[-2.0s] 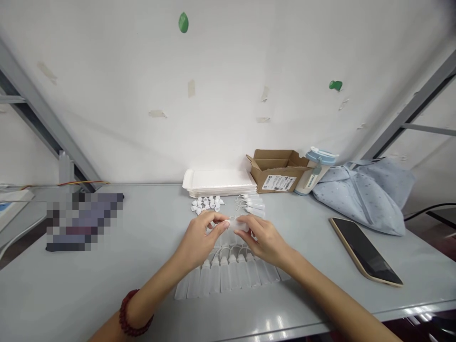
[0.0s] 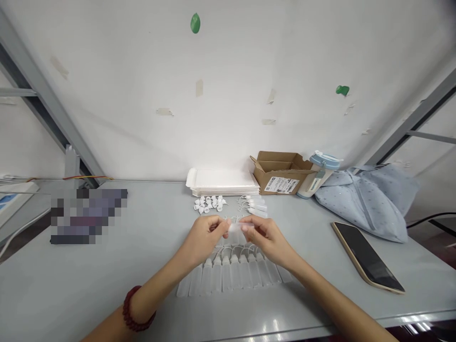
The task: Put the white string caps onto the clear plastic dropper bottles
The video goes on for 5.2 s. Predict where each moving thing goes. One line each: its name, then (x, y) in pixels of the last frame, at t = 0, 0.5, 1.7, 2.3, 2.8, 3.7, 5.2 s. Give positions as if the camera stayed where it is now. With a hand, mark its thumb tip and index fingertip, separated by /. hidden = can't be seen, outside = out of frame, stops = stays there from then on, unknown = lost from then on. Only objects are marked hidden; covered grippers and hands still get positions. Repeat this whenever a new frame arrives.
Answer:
clear plastic dropper bottle: (238, 229) (241, 225) (241, 228) (242, 231) (258, 209) (263, 214) (263, 212)
white string cap: (229, 228) (232, 226) (232, 230) (236, 233) (249, 207) (254, 214) (255, 210)
left hand: (233, 220)/(228, 236) (234, 218)/(233, 239) (234, 221)/(230, 239) (234, 227)/(229, 242) (220, 210)/(222, 220) (211, 207)/(211, 214) (217, 210)/(219, 216)
right hand: (241, 226)/(239, 233) (245, 224)/(238, 222) (241, 233)/(237, 225) (241, 231)/(237, 234) (253, 209)/(256, 211) (261, 215)/(265, 212) (246, 233)/(239, 234)

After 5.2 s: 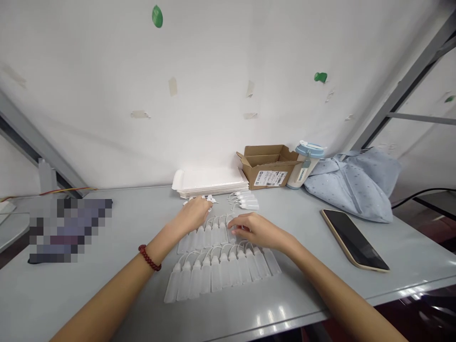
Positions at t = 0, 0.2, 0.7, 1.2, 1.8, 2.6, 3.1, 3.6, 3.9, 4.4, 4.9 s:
clear plastic dropper bottle: (231, 232) (231, 232) (233, 233) (232, 225) (233, 219) (229, 224) (223, 244) (223, 237) stops
white string cap: hidden hidden (194, 216) (198, 218) (212, 227) (205, 225) (210, 234) stops
left hand: (206, 211)/(209, 217) (208, 210)/(209, 214) (197, 220)/(198, 217) (199, 222)/(201, 221) (210, 228)/(209, 229) (209, 226)/(211, 223) (213, 232)/(219, 238) (217, 237)/(222, 240) (216, 237)/(222, 240) (217, 235)/(220, 241) (217, 237)/(221, 235)
right hand: (235, 231)/(228, 233) (234, 230)/(227, 233) (233, 228)/(227, 233) (231, 225)/(226, 222) (234, 219)/(225, 218) (231, 222)/(225, 221) (224, 239)/(220, 243) (223, 235)/(227, 235) (225, 232)/(226, 234) (225, 230)/(219, 232) (225, 230)/(222, 234)

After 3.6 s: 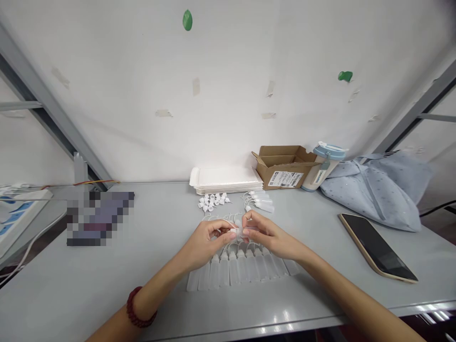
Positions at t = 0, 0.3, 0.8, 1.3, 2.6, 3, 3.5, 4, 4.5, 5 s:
clear plastic dropper bottle: (243, 233) (243, 233) (241, 231) (242, 232) (244, 233) (244, 236) (245, 235) (243, 236) (235, 219) (232, 216)
white string cap: (234, 232) (234, 232) (233, 231) (233, 230) (236, 233) (236, 235) (237, 235) (236, 234) (223, 222) (221, 220)
left hand: (237, 233)/(240, 236) (236, 232)/(241, 237) (237, 231)/(239, 237) (238, 232)/(240, 231) (240, 237)/(242, 240) (241, 238)/(241, 242) (237, 230)/(232, 252) (239, 236)/(239, 245) (226, 220)/(225, 231) (223, 218)/(222, 230)
right hand: (244, 231)/(246, 232) (245, 228)/(245, 230) (245, 226)/(238, 228) (245, 226)/(241, 230) (244, 224)/(244, 229) (243, 228)/(243, 231) (244, 228)/(243, 230) (242, 229)/(242, 231) (255, 211)/(251, 208) (264, 216)/(258, 220)

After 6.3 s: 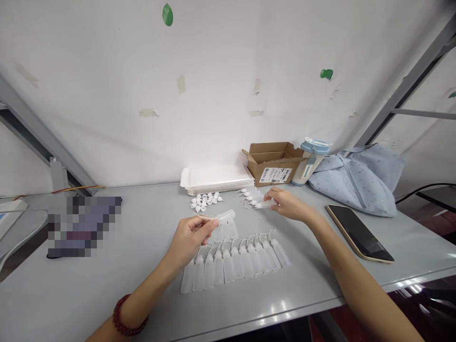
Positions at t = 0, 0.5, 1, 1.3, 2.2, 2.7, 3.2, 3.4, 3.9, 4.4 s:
clear plastic dropper bottle: (227, 217) (227, 217) (227, 217) (227, 217) (226, 216) (227, 217) (227, 218) (230, 220) (234, 228) (236, 225)
white string cap: (215, 220) (215, 221) (216, 221) (216, 221) (215, 220) (216, 221) (216, 221) (219, 224) (222, 229) (223, 227)
left hand: (218, 220)/(216, 231) (219, 221)/(216, 233) (220, 221)/(216, 234) (219, 221)/(216, 234) (219, 220)/(216, 233) (219, 221)/(216, 234) (220, 221)/(217, 232) (223, 222)/(220, 235) (224, 230)/(224, 240) (223, 231)/(226, 233)
right hand: (273, 206)/(265, 204) (267, 208)/(266, 205) (267, 208)/(263, 206) (265, 212)/(263, 207) (265, 212)/(261, 207) (264, 209)/(262, 206) (258, 208)/(260, 202) (243, 225)/(240, 211) (238, 229)/(234, 229) (236, 225)/(231, 225)

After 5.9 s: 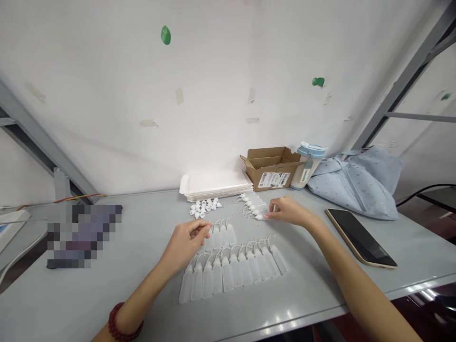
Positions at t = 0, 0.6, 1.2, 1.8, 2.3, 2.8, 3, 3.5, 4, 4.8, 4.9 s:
white string cap: hidden hidden hidden (194, 212) (200, 218) (201, 218) (201, 218) (201, 217) (200, 217) (204, 220) (205, 221)
left hand: (210, 226)/(213, 231) (209, 210)/(213, 211) (219, 206)/(220, 207) (194, 217)/(194, 213) (200, 221)/(201, 218) (200, 221)/(201, 219) (200, 221)/(201, 219) (200, 221)/(201, 217) (201, 222)/(201, 218) (204, 224)/(204, 221) (204, 225)/(206, 223)
right hand: (265, 216)/(273, 216) (267, 216)/(273, 214) (265, 218)/(271, 214) (261, 215)/(272, 214) (264, 219)/(264, 214) (265, 221)/(265, 213) (264, 218)/(264, 214) (266, 214)/(265, 216) (267, 205)/(263, 205) (234, 237)/(232, 240) (235, 235)/(232, 237)

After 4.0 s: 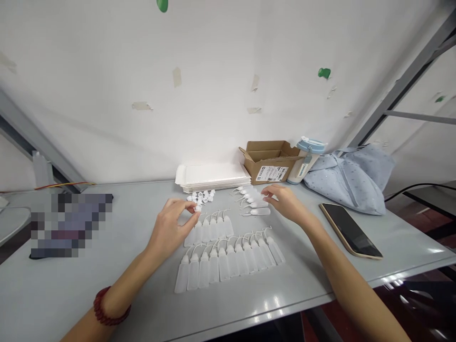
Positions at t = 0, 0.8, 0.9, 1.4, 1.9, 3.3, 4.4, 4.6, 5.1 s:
white string cap: (197, 208) (201, 211) (202, 212) (210, 217) (214, 223) (222, 232) (222, 232) (221, 232) (221, 227)
left hand: (198, 213)/(199, 210) (201, 215)/(202, 213) (202, 216)/(203, 214) (212, 216)/(212, 218) (217, 222)/(216, 225) (225, 236)/(222, 235) (227, 233)/(228, 241) (225, 232)/(226, 238) (223, 231)/(226, 230)
right hand: (264, 198)/(260, 198) (231, 228)/(228, 232) (232, 227)/(229, 229) (229, 234)/(225, 228) (227, 233)/(229, 234) (233, 220)/(235, 227) (233, 219)/(235, 227) (231, 226)/(231, 226) (232, 221)/(231, 226)

